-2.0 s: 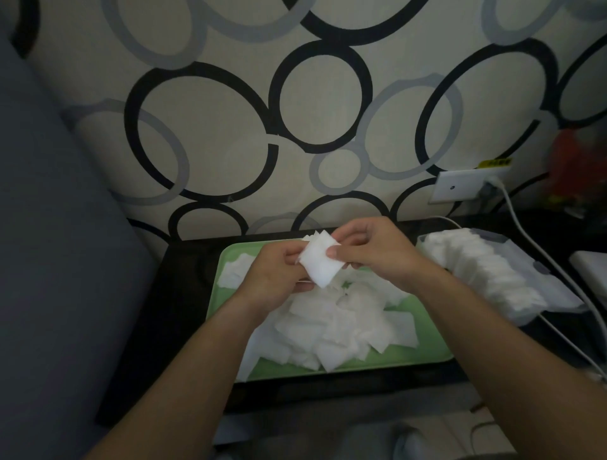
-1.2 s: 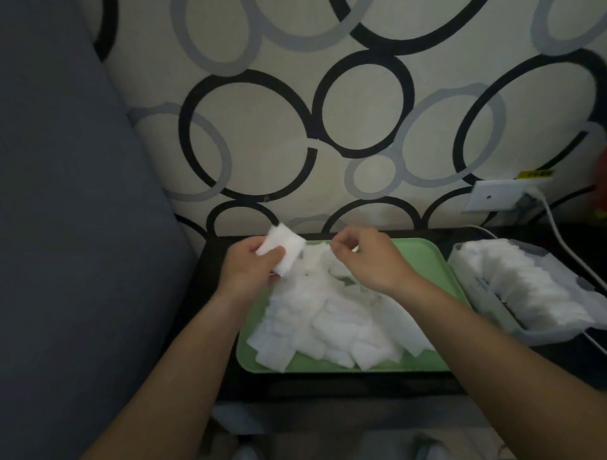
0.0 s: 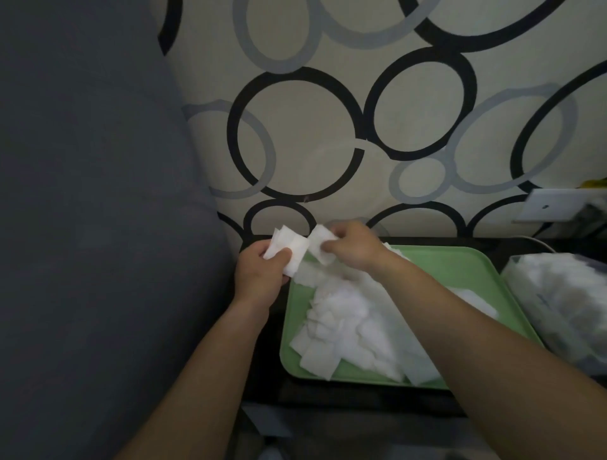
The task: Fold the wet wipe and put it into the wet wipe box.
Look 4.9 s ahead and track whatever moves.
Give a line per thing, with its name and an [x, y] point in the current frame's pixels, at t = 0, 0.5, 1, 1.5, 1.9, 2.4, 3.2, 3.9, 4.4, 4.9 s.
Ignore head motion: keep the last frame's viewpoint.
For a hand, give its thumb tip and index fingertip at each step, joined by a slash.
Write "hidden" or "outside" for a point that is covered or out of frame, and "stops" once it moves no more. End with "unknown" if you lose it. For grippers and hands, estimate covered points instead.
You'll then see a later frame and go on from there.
stack of white wet wipes: [286, 249] [344, 248] [373, 245] [406, 255] [439, 259] [428, 260] [426, 264] [443, 275] [468, 293] [500, 288]
white wet wipe: [322, 244] [351, 247] hidden hidden hidden hidden hidden hidden hidden hidden
white wet wipe: hidden hidden hidden [481, 306] [481, 306] [479, 305] [506, 304] [506, 291] hidden hidden
left hand: [286, 250]/[285, 242] [345, 255]/[340, 243] [356, 236]/[369, 234] [403, 251]/[400, 247] [436, 255]/[429, 250] [425, 257]/[421, 251] [424, 259]/[422, 252] [455, 279]/[440, 267] [452, 277]/[461, 272] [509, 288]/[504, 272]
right hand: [324, 246]/[325, 245] [349, 254]/[349, 249] [372, 249]/[375, 252] [486, 274]/[472, 271] [474, 307]/[482, 283] [470, 314]/[472, 281] [491, 303]/[481, 289] [472, 294]/[482, 279] [471, 291]/[467, 282] [498, 289]/[496, 263]

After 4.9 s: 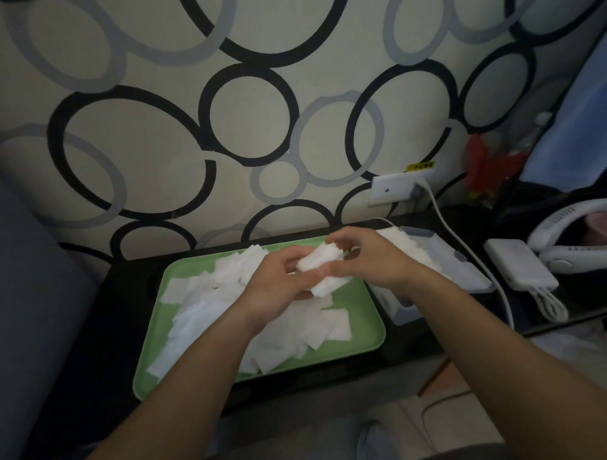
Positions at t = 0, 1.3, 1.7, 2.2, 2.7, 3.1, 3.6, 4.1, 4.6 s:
stack of white wet wipes: [323, 268] [364, 248] [367, 247] hidden hidden hidden hidden hidden hidden
stack of white wet wipes: hidden hidden hidden hidden [296, 255] [277, 254] [236, 248] [226, 259] [250, 256]
white wet wipe: hidden hidden hidden hidden [263, 270] [263, 270] [263, 270] [276, 264] [262, 261]
left hand: [325, 267]/[324, 254] [390, 280]/[389, 275] [377, 274]/[380, 271] [279, 249]/[282, 253] [262, 254]/[262, 249] [274, 262]/[274, 252] [235, 251]/[227, 253] [225, 261]/[224, 253] [252, 256]/[257, 250]
right hand: [321, 270]/[323, 248] [375, 250]/[361, 239] [376, 242]/[368, 245] [297, 287]/[297, 277] [301, 253]/[297, 257] [290, 242]/[285, 245] [273, 282]/[291, 275] [284, 261]/[279, 256] [273, 266]/[266, 254]

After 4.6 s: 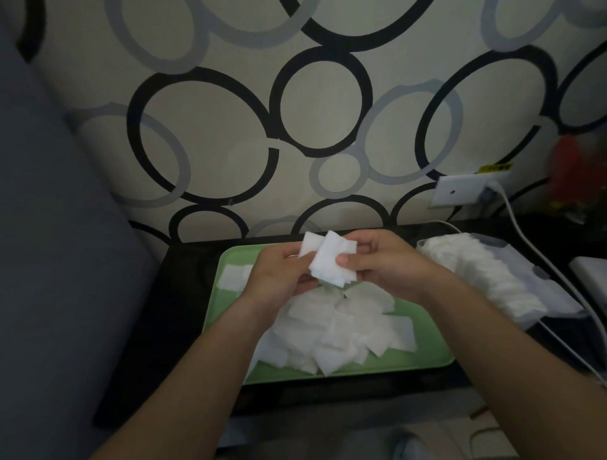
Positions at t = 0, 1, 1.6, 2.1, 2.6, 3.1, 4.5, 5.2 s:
stack of white wet wipes: [316, 250] [332, 257] [339, 255] [337, 255] [332, 249] [326, 255] [343, 263] [380, 264]
white wet wipe: hidden [369, 297] [369, 297] [369, 297] [369, 297] [369, 297] [385, 263] hidden
left hand: [319, 251]/[323, 245] [323, 261]/[336, 256] [328, 255]/[339, 249] [328, 264]/[335, 246] [328, 260]/[332, 242] [311, 247]/[326, 244] [346, 265]/[340, 251] [365, 267]/[382, 256]
right hand: [339, 263]/[330, 250] [336, 260]/[346, 245] [347, 252]/[349, 234] [348, 248]/[350, 235] [339, 238]/[341, 234] [330, 246]/[335, 242] [384, 251]/[376, 251] [385, 252]/[381, 247]

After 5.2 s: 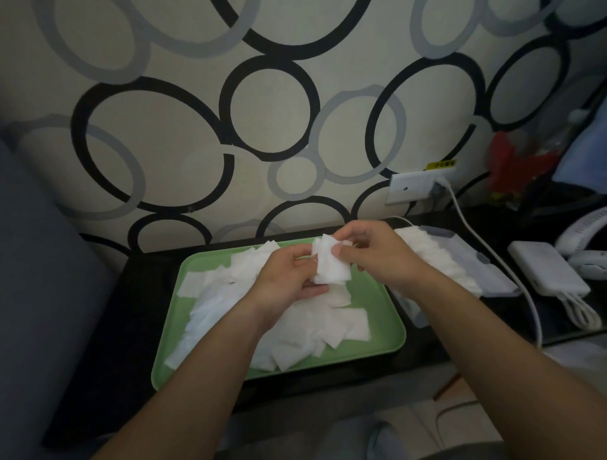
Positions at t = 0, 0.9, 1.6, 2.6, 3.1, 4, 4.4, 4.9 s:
stack of white wet wipes: [330, 260] [407, 244] [402, 261] hidden hidden hidden hidden hidden
stack of white wet wipes: hidden [281, 268] [281, 268] [281, 268] [274, 269] [265, 257] [270, 249] [273, 265]
left hand: [317, 264]/[332, 252] [385, 255]/[385, 255] [406, 283]/[415, 282] [271, 244]/[279, 241] [224, 251]/[232, 247] [253, 238]/[259, 234] [238, 240]/[243, 238] [270, 256]/[270, 243]
right hand: [334, 249]/[331, 244] [406, 237]/[400, 234] [413, 260]/[396, 253] [311, 249]/[302, 248] [278, 274]/[289, 258] [273, 260]/[268, 254] [287, 244]/[282, 242] [287, 260]/[282, 249]

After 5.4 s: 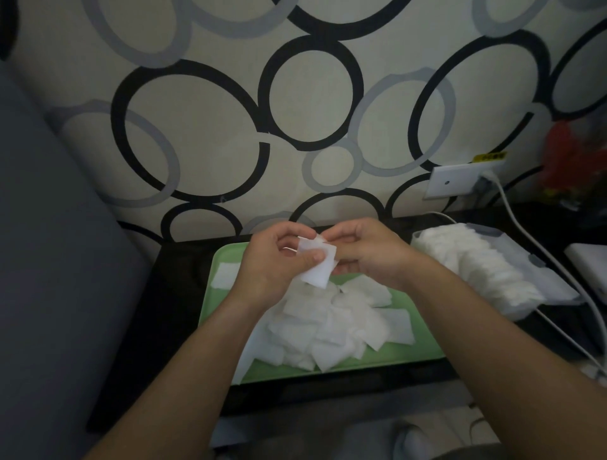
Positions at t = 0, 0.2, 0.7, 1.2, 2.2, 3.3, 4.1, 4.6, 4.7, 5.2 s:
stack of white wet wipes: [316, 261] [316, 263] [314, 271] [309, 262] [324, 262] [340, 246] [326, 250] [350, 255] [350, 255] [340, 256]
white wet wipe: [367, 290] [367, 290] [367, 290] [364, 288] [368, 257] [340, 239] hidden hidden hidden hidden
white wet wipe: hidden hidden hidden hidden [375, 286] [375, 286] [370, 256] [353, 253] hidden hidden
left hand: [323, 255]/[315, 236] [325, 255]/[314, 236] [327, 264]/[310, 238] [313, 254]/[308, 246] [321, 248]/[314, 242] [340, 243]/[335, 236] [327, 247]/[322, 240] [350, 252]/[350, 244] [348, 250]/[351, 243] [341, 255]/[335, 241]
right hand: [321, 255]/[315, 244] [320, 252]/[312, 246] [324, 270]/[314, 254] [365, 290]/[351, 272] [372, 242]/[367, 246] [367, 238]/[366, 246] [362, 256]/[364, 247] [355, 252]/[351, 240] [354, 254]/[352, 242] [353, 244]/[358, 258]

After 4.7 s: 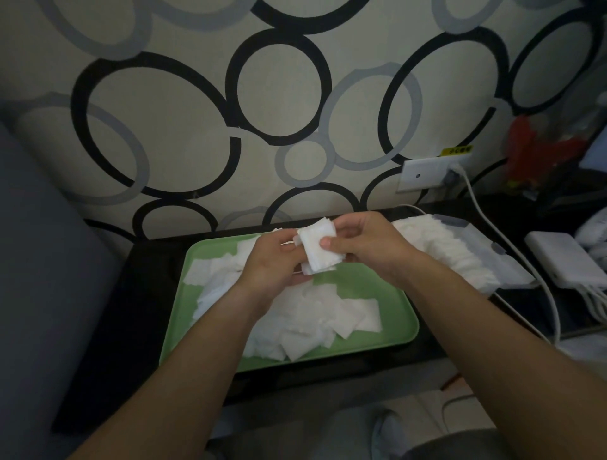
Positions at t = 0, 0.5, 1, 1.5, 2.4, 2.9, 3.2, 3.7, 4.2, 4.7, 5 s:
stack of white wet wipes: [318, 247] [307, 247] [288, 257] [286, 251] [294, 262] [306, 255] [321, 249] [369, 244] [439, 242] [411, 249] [415, 248]
white wet wipe: hidden hidden hidden [323, 303] [315, 250] [310, 248] hidden hidden hidden hidden hidden
left hand: [317, 242]/[320, 235] [308, 247]/[304, 234] [285, 258]/[283, 250] [284, 252]/[283, 244] [300, 259]/[300, 249] [298, 261]/[309, 244] [303, 239]/[319, 237] [369, 250]/[369, 230] [416, 269]/[422, 259] [424, 277]/[433, 275] [418, 274]/[425, 271]
right hand: [322, 245]/[321, 234] [320, 236]/[326, 250] [351, 289]/[330, 277] [330, 276]/[338, 280] [314, 243]/[316, 219] [306, 240]/[315, 217] [325, 235]/[332, 215] [360, 251]/[358, 211] [451, 243]/[441, 230] [420, 253]/[401, 244] [432, 240]/[417, 234]

